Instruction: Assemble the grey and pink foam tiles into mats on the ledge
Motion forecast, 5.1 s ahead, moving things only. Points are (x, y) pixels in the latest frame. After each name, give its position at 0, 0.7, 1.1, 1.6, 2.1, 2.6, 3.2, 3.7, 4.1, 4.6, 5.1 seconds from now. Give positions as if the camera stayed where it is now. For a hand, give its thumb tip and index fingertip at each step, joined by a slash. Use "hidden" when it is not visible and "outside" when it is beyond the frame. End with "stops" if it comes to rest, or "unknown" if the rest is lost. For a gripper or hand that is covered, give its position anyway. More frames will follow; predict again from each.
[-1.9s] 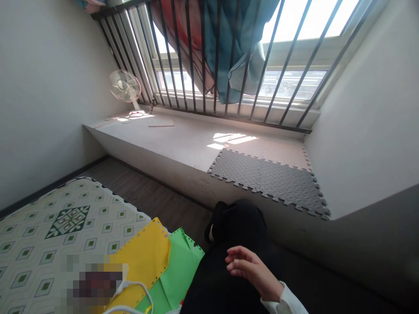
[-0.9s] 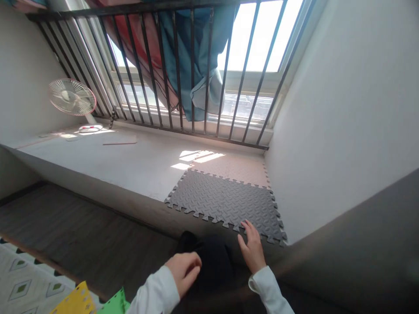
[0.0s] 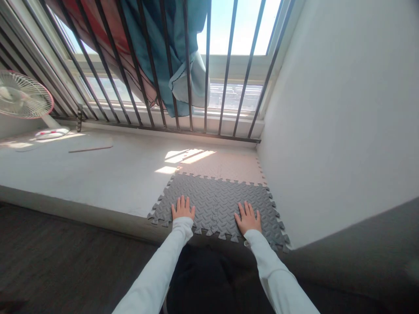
grey foam tile: (188, 199) (188, 199) (188, 199) (188, 199) (188, 199) (188, 199) (188, 199) (188, 199) (189, 198) (189, 191) (178, 173)

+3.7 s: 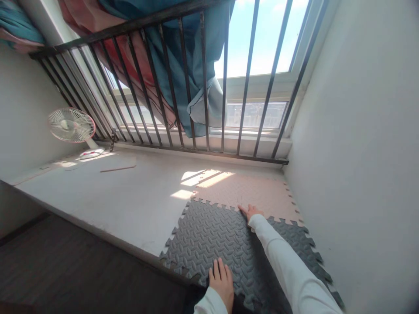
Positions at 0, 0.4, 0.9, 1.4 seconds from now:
grey foam tile: (206, 236) (206, 236) (206, 230) (195, 207)
left hand: (230, 276)/(227, 266) (227, 276)/(230, 263) (227, 257)/(231, 246) (204, 199)/(202, 194)
right hand: (252, 226)/(238, 206) (244, 210)/(238, 204) (241, 210)/(240, 204) (246, 211)/(238, 205)

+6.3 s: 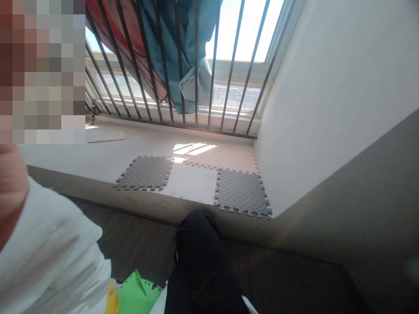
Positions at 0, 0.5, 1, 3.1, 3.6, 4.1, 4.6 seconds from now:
pink foam tile: (202, 154) (202, 154) (202, 154) hidden (148, 171) stops

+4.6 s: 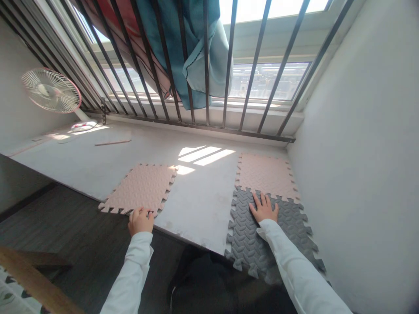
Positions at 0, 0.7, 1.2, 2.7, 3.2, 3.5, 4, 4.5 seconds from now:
pink foam tile: (264, 175) (264, 175) (269, 174) hidden hidden hidden (139, 192) (136, 192)
left hand: (150, 212)/(150, 210) (238, 190)/(236, 185) (241, 181)/(239, 179) unknown
right hand: (251, 203)/(254, 193) (263, 249)/(264, 228) (260, 249)/(262, 229) (263, 244)/(264, 227) stops

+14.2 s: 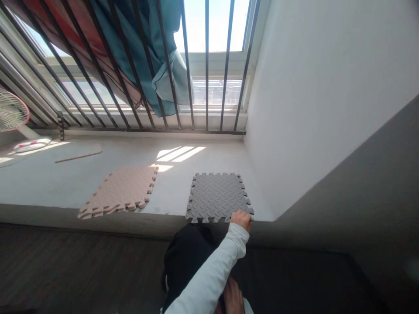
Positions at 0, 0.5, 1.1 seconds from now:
left hand: (250, 224)/(250, 221) (207, 224)/(196, 206) (215, 219)/(205, 206)

